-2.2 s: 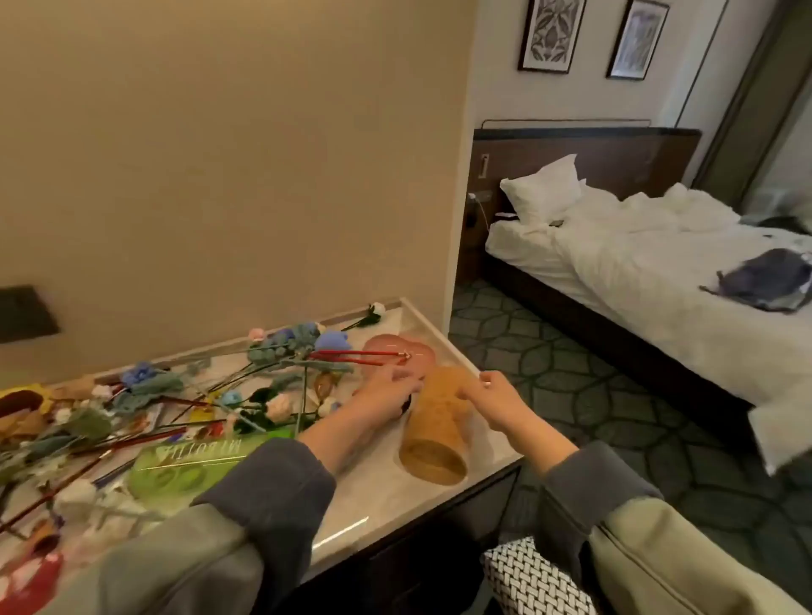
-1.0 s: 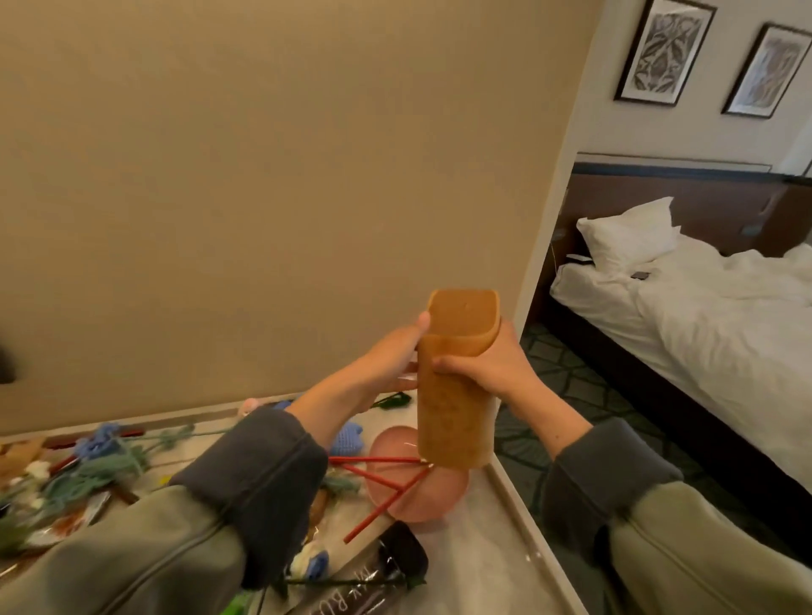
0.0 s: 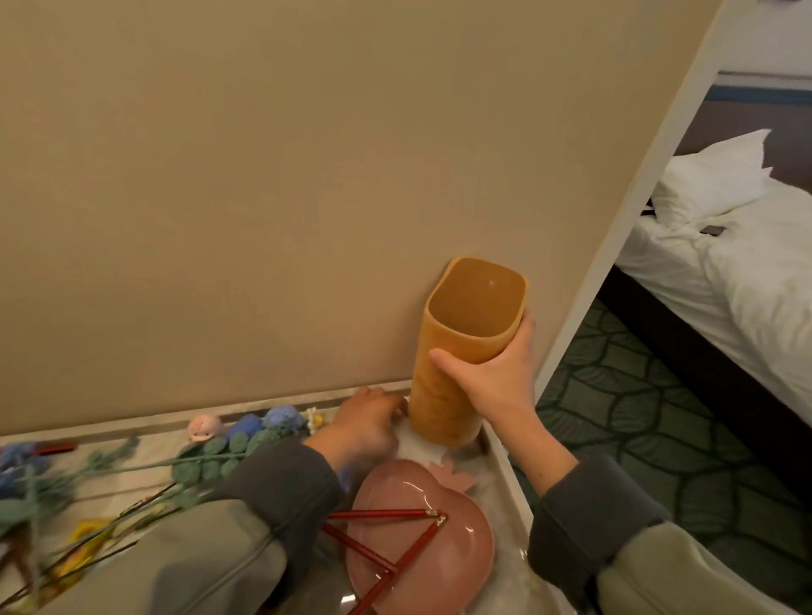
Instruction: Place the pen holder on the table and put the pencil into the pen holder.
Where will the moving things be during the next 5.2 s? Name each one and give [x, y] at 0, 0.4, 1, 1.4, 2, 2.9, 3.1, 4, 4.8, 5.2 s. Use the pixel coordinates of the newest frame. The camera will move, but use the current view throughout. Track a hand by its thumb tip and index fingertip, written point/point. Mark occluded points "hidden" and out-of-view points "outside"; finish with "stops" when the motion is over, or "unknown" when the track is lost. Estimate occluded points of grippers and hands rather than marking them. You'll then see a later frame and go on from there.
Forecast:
tan pen holder: [464, 351] [433, 367] [430, 373] stops
bunch of red pencils: [387, 539] [387, 539] [387, 539] [379, 555] [390, 461] [150, 390] [167, 381] [403, 287] [449, 343] [453, 333]
left hand: [398, 434]/[409, 411] [367, 426]/[379, 396] [371, 447]/[389, 416] [366, 535]/[400, 476] [384, 482]/[390, 490] [171, 397]/[192, 391] [188, 389]/[208, 396] [406, 291]/[421, 322] [417, 369]/[433, 353] [336, 403]/[355, 377]
right hand: [430, 353]/[512, 295] [398, 390]/[469, 319] [440, 422]/[475, 385] [410, 559]/[380, 484] [418, 432]/[389, 416] [262, 558]/[246, 504] [278, 494]/[256, 480] [387, 246]/[390, 271] [438, 355]/[451, 385] [420, 366]/[433, 321]

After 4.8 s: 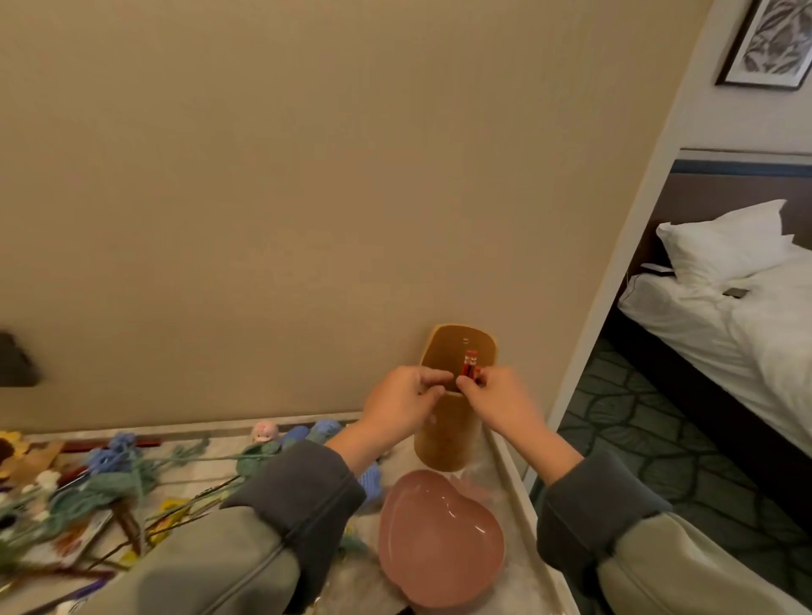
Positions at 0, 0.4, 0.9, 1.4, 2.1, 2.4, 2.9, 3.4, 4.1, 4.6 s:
bunch of red pencils and a blue pen: hidden hidden hidden [64, 545] [113, 507] [106, 497] [35, 464] outside outside outside
left hand: [442, 386]/[455, 375] [379, 404]/[394, 386] [190, 471]/[209, 451] [12, 536]/[39, 511] [50, 520]/[94, 480] [53, 495]/[85, 455] outside/[15, 442] outside outside outside/[2, 476]
right hand: [459, 377]/[470, 400] [445, 374]/[456, 340] [247, 459]/[228, 458] [88, 522]/[78, 508] [113, 520]/[126, 507] [132, 506]/[137, 499] [76, 486]/[64, 506] outside [9, 577]/[16, 568] [40, 482]/[36, 474]

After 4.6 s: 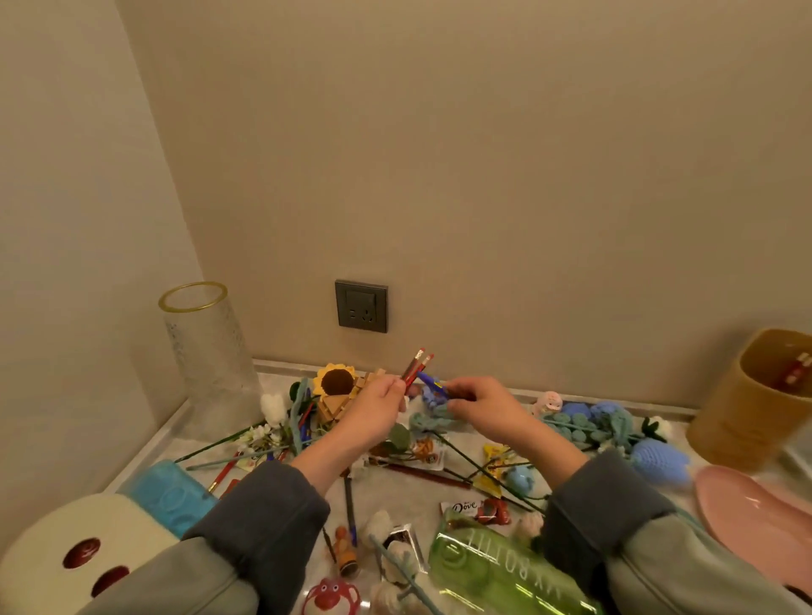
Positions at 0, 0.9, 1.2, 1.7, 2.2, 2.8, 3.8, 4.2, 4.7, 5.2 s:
bunch of red pencils and a blue pen: [416, 377] [719, 375] outside outside outside hidden hidden hidden hidden hidden
left hand: [401, 377]/[415, 394] [719, 355]/[737, 360] outside outside [809, 384]/[791, 389] [770, 382]/[751, 347] [303, 438]/[307, 421] [271, 472]/[269, 466] [320, 480]/[291, 470] [314, 491]/[280, 436]
right hand: [448, 404]/[435, 397] [730, 341]/[730, 343] outside outside outside/[810, 384] [809, 374]/[810, 340] [357, 423]/[346, 413] [293, 488]/[304, 463] [344, 425]/[327, 426] [335, 430]/[318, 420]

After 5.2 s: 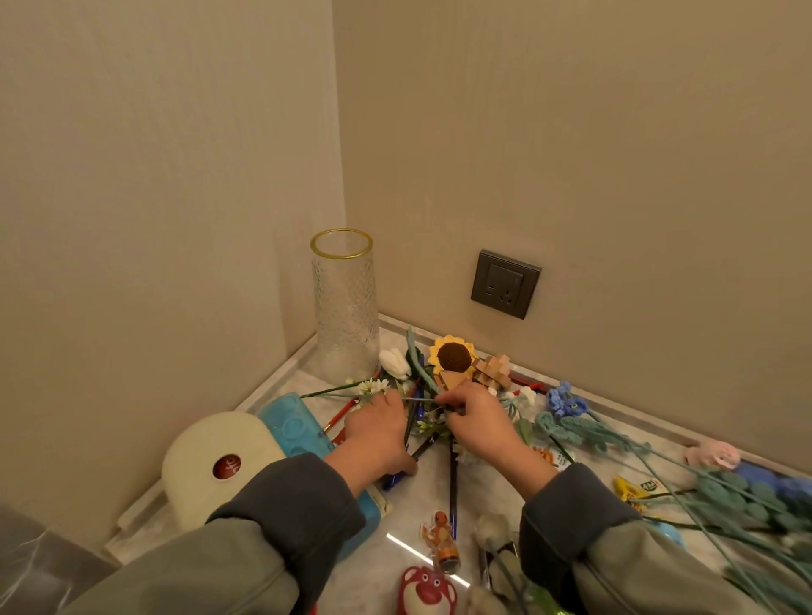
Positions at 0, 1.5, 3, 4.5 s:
bunch of blue pens and a red pencil: [406, 457] [553, 394] outside outside
left hand: [417, 466]/[392, 399] [566, 361]/[577, 375] outside [673, 471]/[682, 456]
right hand: [448, 411]/[431, 395] [533, 391]/[531, 413] outside [725, 479]/[716, 467]

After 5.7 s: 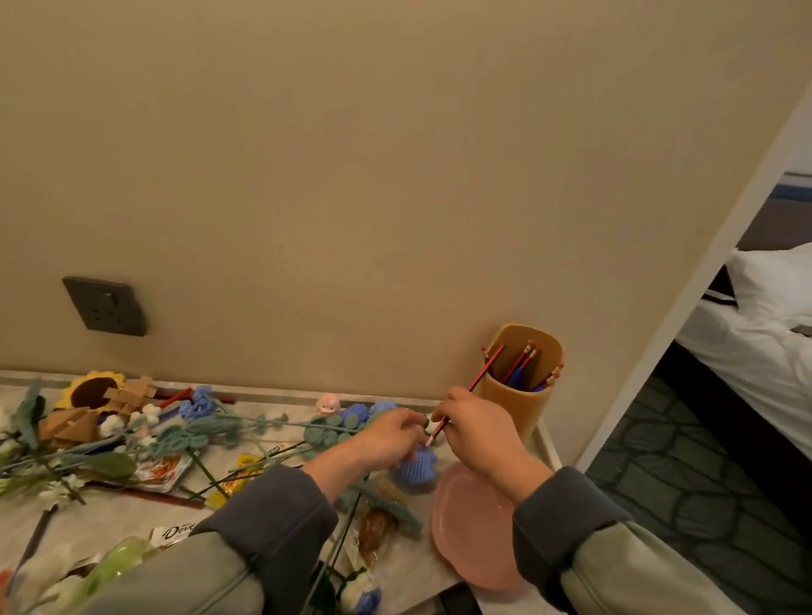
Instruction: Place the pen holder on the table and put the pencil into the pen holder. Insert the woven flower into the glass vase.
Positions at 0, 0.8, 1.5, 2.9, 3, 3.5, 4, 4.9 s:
blue crochet tulip: [415, 467] [415, 467] hidden [374, 302] [363, 304] [356, 289] [103, 258] outside
blue crochet rose: [383, 411] [383, 411] [383, 411] [319, 273] [298, 284] [337, 259] [274, 199] outside
left hand: [420, 425]/[428, 421] [430, 363]/[442, 362] [338, 470]/[347, 451] [313, 356]/[326, 356] [307, 359]/[316, 359] [295, 348]/[302, 359] [92, 324]/[147, 332] outside
right hand: [446, 419]/[433, 415] [495, 355]/[506, 315] [377, 467]/[379, 486] [340, 358]/[341, 354] [340, 361]/[339, 358] [372, 341]/[359, 335] [287, 306]/[279, 289] outside

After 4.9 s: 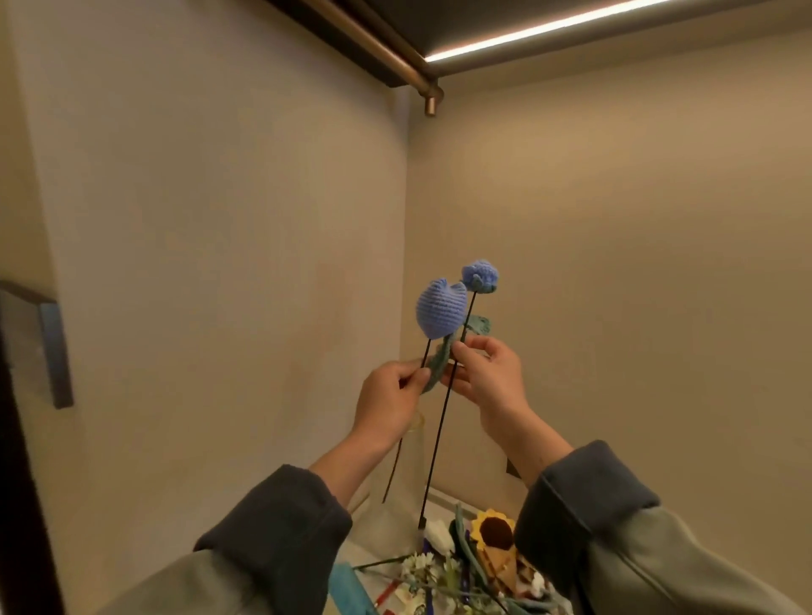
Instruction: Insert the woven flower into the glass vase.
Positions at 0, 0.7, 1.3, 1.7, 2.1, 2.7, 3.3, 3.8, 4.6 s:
blue crochet tulip: [441, 308] [390, 298] [387, 386] stops
blue crochet rose: [480, 275] [455, 277] [443, 374] [434, 383] stops
blue crochet forget-me-not sprig: [624, 599] [624, 599] [624, 599] [624, 599] [624, 599] [624, 599] [646, 566] [684, 435] [572, 338]
green crochet leaf sprig: hidden hidden hidden hidden hidden hidden outside [667, 516] [527, 501]
left hand: [427, 370]/[438, 358] [398, 348]/[400, 344] [387, 411]/[388, 411] [384, 422]/[375, 413] [461, 448]/[463, 439] outside outside [645, 531]/[670, 539] [436, 459]/[456, 459]
right hand: [455, 345]/[455, 345] [432, 334]/[431, 332] [419, 414]/[422, 411] [415, 433]/[432, 428] [509, 464]/[503, 456] outside outside [721, 556]/[701, 547] [527, 418]/[518, 410]

